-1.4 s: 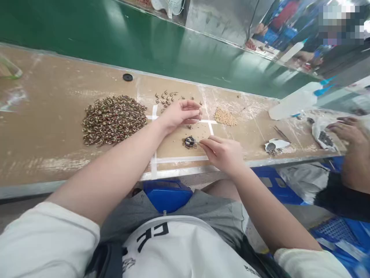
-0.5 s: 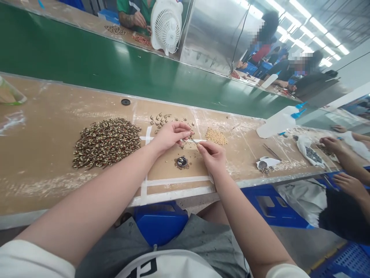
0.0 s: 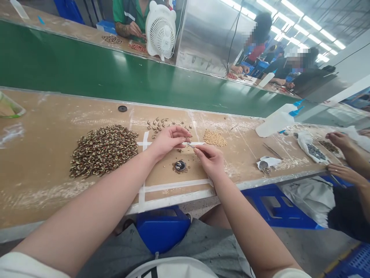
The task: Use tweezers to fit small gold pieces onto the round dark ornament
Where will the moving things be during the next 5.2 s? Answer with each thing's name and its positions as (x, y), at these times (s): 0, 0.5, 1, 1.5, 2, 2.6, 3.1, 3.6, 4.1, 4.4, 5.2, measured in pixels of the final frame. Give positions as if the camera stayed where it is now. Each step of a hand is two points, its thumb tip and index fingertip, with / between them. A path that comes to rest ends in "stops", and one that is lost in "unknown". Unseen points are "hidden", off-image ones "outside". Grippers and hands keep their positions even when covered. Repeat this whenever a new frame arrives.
metal tweezers: (193, 146) (192, 149) (189, 152) (189, 153) (188, 156) (188, 158) stops
left hand: (189, 139)/(187, 134) (190, 144)/(189, 140) (191, 142)/(191, 141) (191, 142)/(191, 142) (193, 145)/(192, 146) (193, 147)/(192, 149) stops
right hand: (196, 150)/(192, 149) (193, 151)/(189, 150) (190, 153)/(187, 153) (189, 154)/(186, 153) (186, 157)/(183, 155) (184, 158)/(182, 158) (184, 159)/(182, 158) (184, 159)/(184, 161) (184, 159)/(183, 160) stops

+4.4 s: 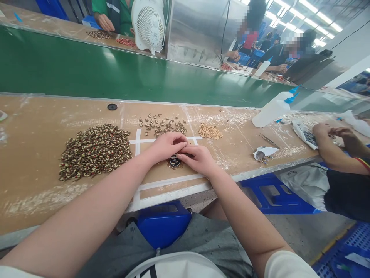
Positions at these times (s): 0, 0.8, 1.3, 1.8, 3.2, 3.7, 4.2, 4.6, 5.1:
metal tweezers: (185, 154) (184, 154) (184, 145) (186, 139) (206, 140) (206, 139) (205, 141) (198, 144) (191, 149)
left hand: (186, 144)/(186, 147) (186, 145)/(186, 146) (186, 138)/(182, 147) (182, 129)/(173, 142) (188, 148)/(188, 150) (184, 148)/(182, 150) (179, 144)/(182, 145) (182, 140)/(182, 141) (183, 144)/(185, 146)
right hand: (178, 155)/(177, 156) (177, 155)/(176, 155) (184, 147)/(181, 147) (189, 140)/(187, 141) (208, 144)/(205, 143) (208, 144)/(205, 144) (207, 144)/(204, 146) (201, 148)/(198, 148) (195, 152)/(193, 152)

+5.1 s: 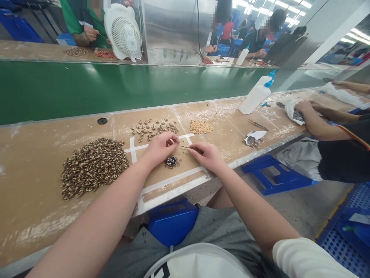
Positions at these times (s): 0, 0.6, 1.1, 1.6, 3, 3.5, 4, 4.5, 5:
metal tweezers: (186, 148) (186, 148) (186, 148) (191, 143) (207, 136) (206, 134) (178, 128) (178, 128) (176, 130)
left hand: (176, 145)/(178, 146) (175, 144)/(177, 145) (175, 140)/(176, 138) (176, 141)/(178, 138) (173, 131)/(172, 132) (177, 135)/(176, 135) (173, 131)/(170, 129) (169, 136)/(166, 129) (170, 135)/(171, 135)
right hand: (189, 150)/(188, 150) (189, 150)/(188, 150) (189, 150)/(188, 150) (194, 145)/(191, 146) (210, 139)/(208, 138) (208, 137)/(207, 137) (180, 130)/(179, 131) (181, 131)/(181, 131) (179, 133)/(179, 133)

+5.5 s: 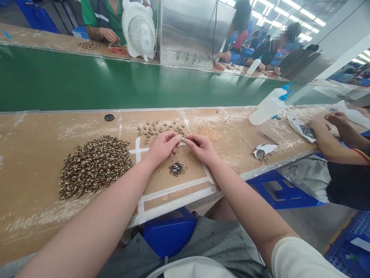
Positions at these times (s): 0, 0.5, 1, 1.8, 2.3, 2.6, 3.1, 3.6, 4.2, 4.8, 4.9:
metal tweezers: (184, 138) (187, 131) (186, 135) (188, 142) (189, 142) (188, 143) (188, 143) (186, 139) (182, 142) stops
left hand: (182, 136)/(179, 145) (177, 133)/(175, 144) (181, 137)/(178, 148) (186, 144)/(182, 151) (186, 145)/(182, 152) (186, 146)/(183, 152) (186, 146)/(183, 152) (182, 139)/(182, 141) (179, 134)/(177, 129) (167, 125)/(165, 123) (168, 125)/(167, 124)
right hand: (184, 141)/(182, 141) (190, 134)/(187, 136) (187, 137)/(185, 137) (184, 144)/(181, 143) (185, 145)/(181, 143) (185, 145)/(181, 144) (185, 145)/(181, 144) (185, 141)/(183, 142) (183, 143)/(180, 143) stops

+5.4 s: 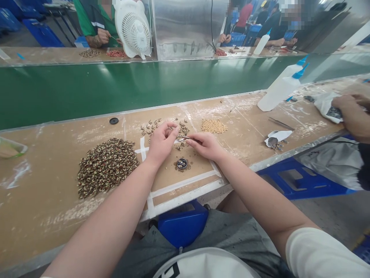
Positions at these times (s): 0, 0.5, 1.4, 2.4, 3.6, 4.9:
metal tweezers: (183, 137) (183, 138) (185, 141) (189, 143) (189, 145) (185, 138)
left hand: (179, 129)/(179, 131) (171, 125)/(171, 124) (182, 134)/(182, 136) (185, 138)/(185, 140) (186, 139)/(187, 142) (184, 134)/(183, 136)
right hand: (186, 141)/(185, 143) (186, 141)/(184, 143) (184, 144)/(182, 144) (183, 147)/(184, 149) (183, 149)/(184, 149) (186, 140)/(182, 143)

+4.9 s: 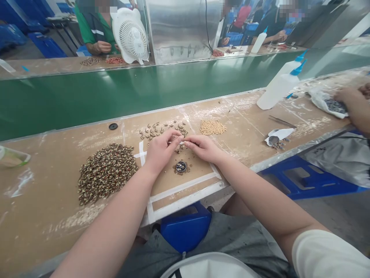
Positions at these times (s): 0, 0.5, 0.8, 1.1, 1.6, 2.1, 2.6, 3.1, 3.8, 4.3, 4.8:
metal tweezers: (184, 141) (193, 121) (198, 115) (197, 116) (196, 117) (202, 119) (227, 136) (220, 137) (220, 137) (189, 141) (189, 141)
left hand: (182, 137)/(181, 139) (125, 113)/(119, 100) (131, 146)/(130, 146) (129, 147)/(130, 148) (178, 152)/(177, 153) (181, 142)/(182, 143) (185, 143)/(186, 142) (181, 140)/(185, 143) (185, 145)/(187, 148) (182, 136)/(182, 146) (183, 137)/(180, 147)
right hand: (185, 143)/(181, 145) (195, 125)/(193, 128) (196, 123)/(194, 125) (195, 123)/(194, 125) (194, 123)/(194, 125) (206, 119)/(202, 125) (229, 140)/(228, 140) (224, 139)/(223, 140) (223, 140)/(223, 141) (192, 142)/(192, 144) (192, 144)/(192, 146)

